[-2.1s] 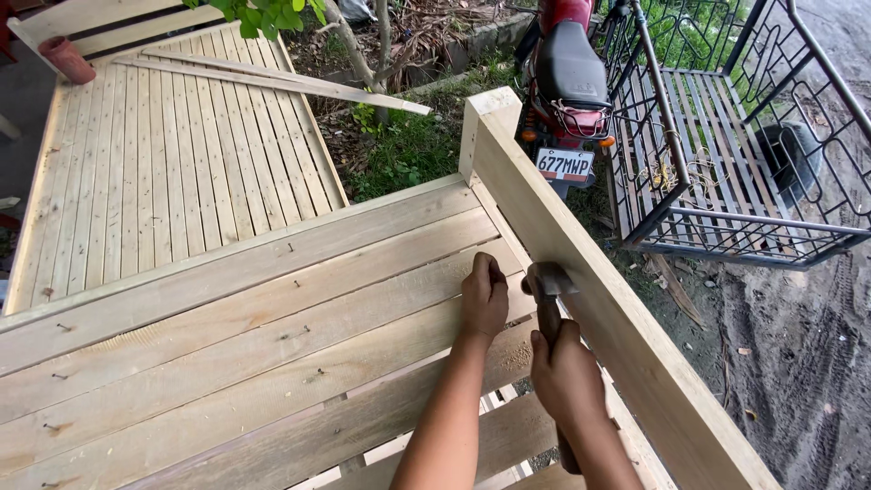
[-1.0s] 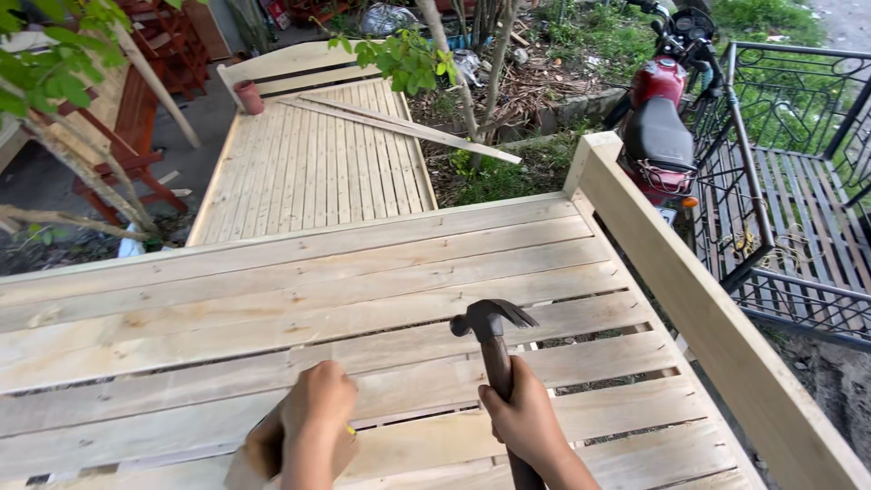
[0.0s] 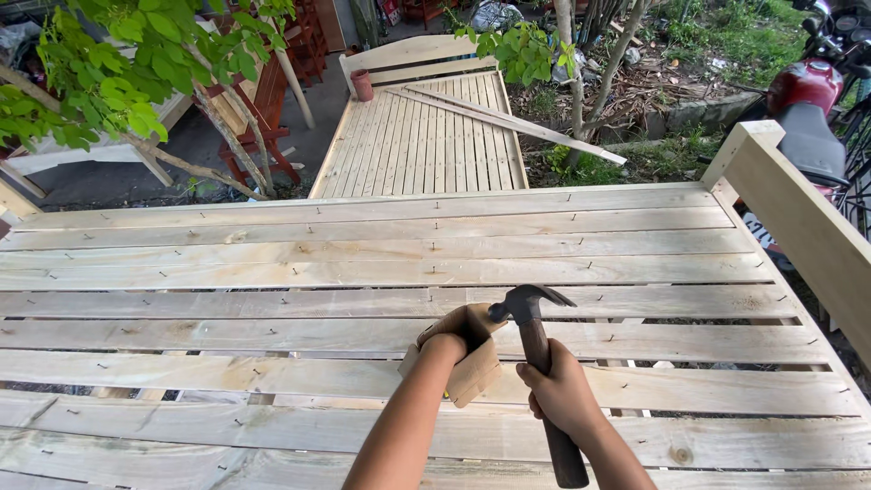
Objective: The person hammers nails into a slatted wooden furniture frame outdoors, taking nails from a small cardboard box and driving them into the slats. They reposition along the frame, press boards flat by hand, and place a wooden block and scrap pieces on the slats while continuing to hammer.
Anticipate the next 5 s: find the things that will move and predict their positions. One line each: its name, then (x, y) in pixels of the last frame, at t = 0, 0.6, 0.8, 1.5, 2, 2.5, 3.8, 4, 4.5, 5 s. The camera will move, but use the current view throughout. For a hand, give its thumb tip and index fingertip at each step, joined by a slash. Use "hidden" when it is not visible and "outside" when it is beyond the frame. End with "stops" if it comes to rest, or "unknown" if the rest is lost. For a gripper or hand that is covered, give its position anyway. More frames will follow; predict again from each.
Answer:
claw hammer with wooden handle: (539, 358) (544, 366) (553, 365) (694, 371) (791, 350) (767, 329) (767, 329) (768, 330) (784, 296) (779, 249)
small steel nail: hidden hidden hidden (631, 295) (707, 270) (743, 227) (742, 241) stops
left hand: (502, 339)/(491, 331) (459, 350)/(454, 341) (458, 349)/(457, 345) (633, 302)/(633, 288) (711, 269)/(711, 274) (738, 230)/(739, 232) (748, 243)/(746, 243) stops
right hand: (518, 363)/(532, 366) (526, 375)/(538, 373) (536, 375)/(547, 372) (675, 377)/(683, 375) (769, 352)/(778, 357) (746, 332)/(758, 333) (745, 328)/(757, 331) (748, 330)/(756, 333) (770, 299)/(782, 300) (764, 253)/(782, 255)

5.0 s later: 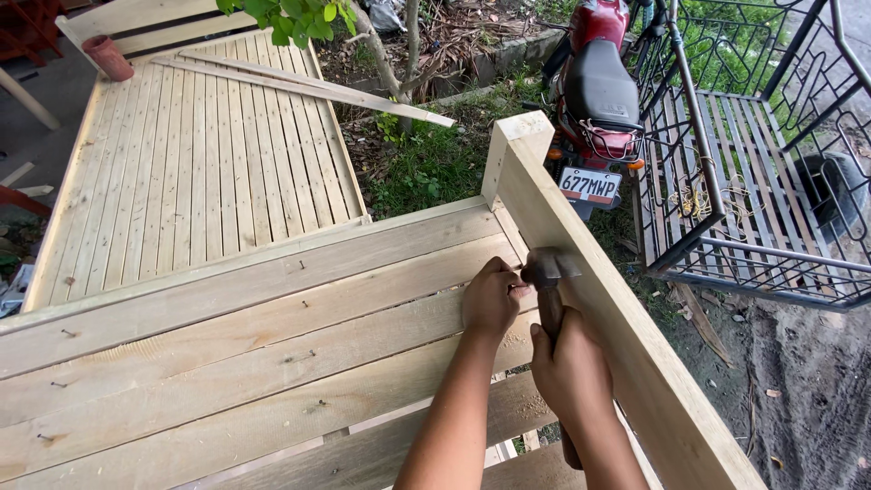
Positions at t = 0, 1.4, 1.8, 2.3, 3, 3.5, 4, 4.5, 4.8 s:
claw hammer with wooden handle: (553, 320) (519, 438) outside outside outside outside outside outside (570, 421)
small steel nail: hidden hidden hidden hidden hidden hidden outside (398, 397) (482, 301)
left hand: (525, 288)/(521, 285) (414, 401)/(422, 393) outside outside outside outside outside (403, 399)/(404, 390) (488, 294)/(487, 299)
right hand: (535, 331)/(558, 326) (500, 460)/(514, 450) outside outside outside outside outside outside (556, 426)/(558, 439)

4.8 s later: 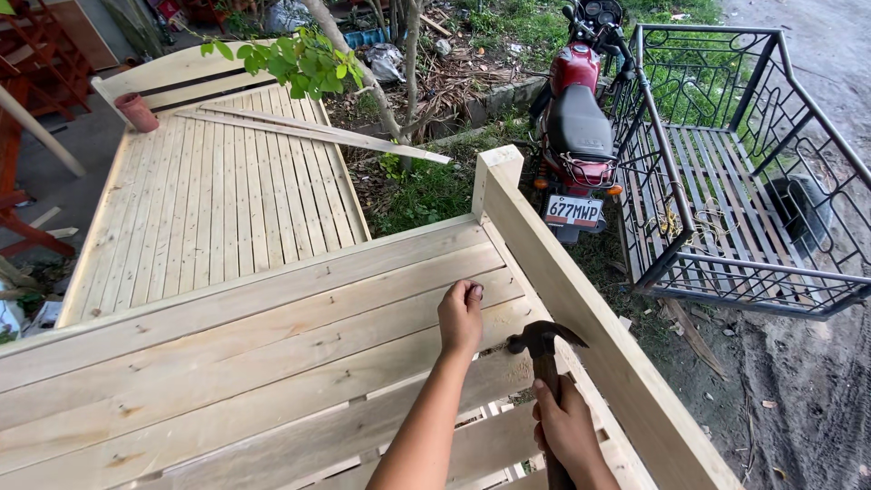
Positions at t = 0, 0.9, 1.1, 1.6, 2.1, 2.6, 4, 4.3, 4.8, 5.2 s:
claw hammer with wooden handle: (547, 381) (543, 384) (542, 382) (541, 385) (543, 387) (520, 293) (509, 265) (507, 268) (499, 395) outside
small steel nail: (475, 290) (487, 265) (483, 249) (490, 257) (491, 257) hidden hidden hidden hidden hidden
left hand: (479, 284)/(478, 288) (490, 262)/(490, 261) (486, 250)/(487, 248) (489, 254)/(487, 254) (491, 256)/(489, 256) (491, 254)/(492, 255) (467, 253)/(463, 228) (461, 249)/(459, 223) (431, 357)/(441, 337) outside/(345, 457)
right hand: (536, 385)/(539, 398) (528, 389)/(535, 393) (531, 391)/(539, 391) (528, 393)/(535, 397) (527, 394)/(535, 395) (508, 301)/(522, 292) (496, 271)/(513, 267) (495, 273)/(509, 275) (482, 406)/(492, 404) outside

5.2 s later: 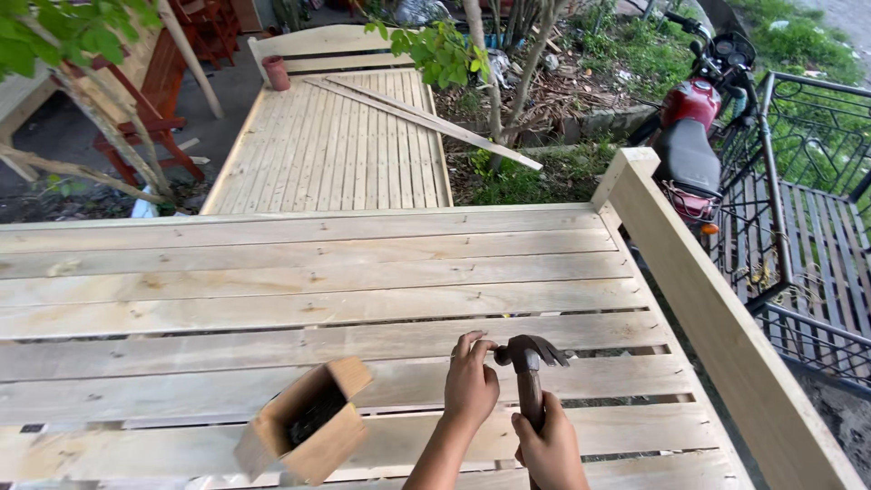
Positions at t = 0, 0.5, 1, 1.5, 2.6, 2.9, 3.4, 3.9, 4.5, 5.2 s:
claw hammer with wooden handle: (531, 397) (422, 410) (433, 438) (439, 460) stops
left hand: (482, 371)/(493, 349) (382, 440)/(397, 415) (389, 486)/(397, 455) outside outside outside outside outside outside outside
right hand: (517, 415)/(526, 405) (417, 429)/(439, 388) (437, 466)/(439, 417) outside outside outside outside outside outside outside

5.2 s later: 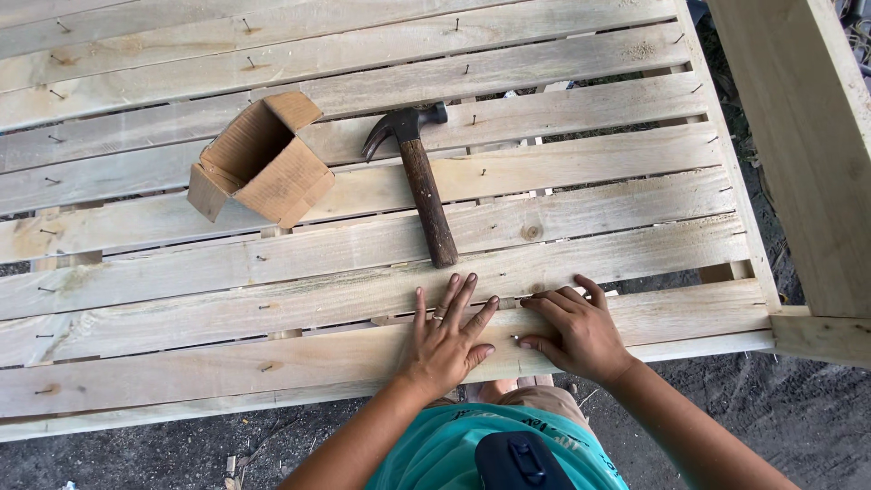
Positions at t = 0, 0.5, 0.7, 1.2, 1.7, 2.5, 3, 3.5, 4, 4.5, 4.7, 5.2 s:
claw hammer with wooden handle: (422, 184) (422, 184) (422, 184) (422, 184) (422, 184) (430, 158) (508, 205) (523, 249) (532, 258) (498, 225) (439, 197) (400, 208)
left hand: (494, 354)/(494, 299) (497, 349)/(480, 292) (488, 342)/(474, 285) (483, 341)/(470, 287) (466, 327)/(467, 286) (360, 312)/(360, 295) (383, 310)/(389, 295) (416, 293)/(396, 239) (425, 298)/(401, 245) (369, 277)/(363, 238) (265, 270)/(258, 237) (261, 279)/(228, 241)
right hand: (521, 346)/(526, 304) (520, 297)/(529, 315) (512, 298)/(519, 311) (528, 277)/(535, 302) (514, 242)/(517, 275) (403, 167)/(435, 142) (479, 205)/(475, 197) (484, 243)/(492, 242) (495, 257)/(506, 254) (453, 226)/(465, 213) (403, 204)/(418, 179) (361, 232)/(367, 188)

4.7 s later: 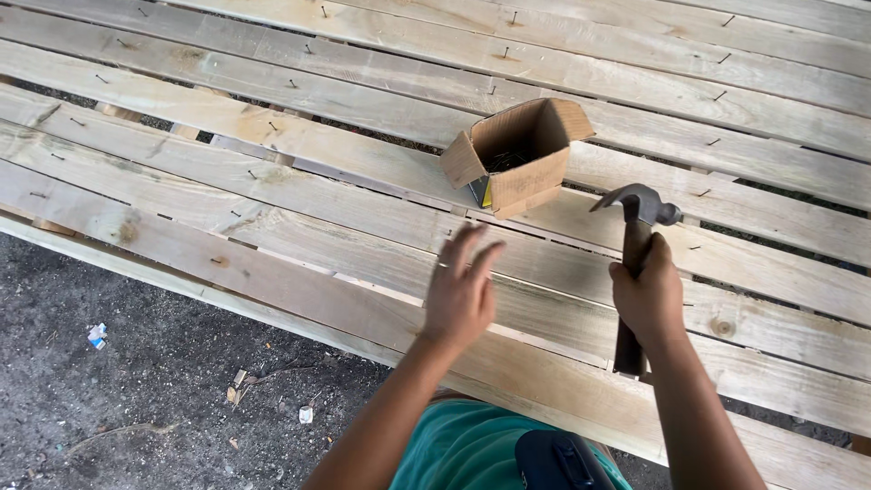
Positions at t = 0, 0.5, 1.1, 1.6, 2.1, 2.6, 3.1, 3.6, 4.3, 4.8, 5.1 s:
claw hammer with wooden handle: (634, 269) (601, 266) (584, 273) (584, 273) hidden hidden hidden hidden hidden hidden hidden
paint-stained wooden stool: hidden hidden hidden hidden outside outside (426, 396) (415, 376) (260, 337) (245, 344) (249, 331)
left hand: (484, 276)/(497, 247) (455, 275)/(441, 228) (534, 357)/(526, 294) (527, 377)/(526, 318) (495, 438)/(492, 409) (385, 415)/(387, 401) (403, 393)/(384, 381) (388, 382)/(387, 395) (252, 338)/(239, 340) (228, 347)/(224, 354) (243, 342)/(214, 337)
right hand: (616, 268)/(640, 251) (583, 282)/(605, 244) (555, 356)/(599, 304) (550, 385)/(587, 342) (550, 477)/(561, 476) (479, 433)/(493, 415) (450, 399)/(471, 392) (433, 396)/(455, 389) (286, 349)/(311, 342) (270, 348)/(289, 344) (269, 340)/(292, 337)

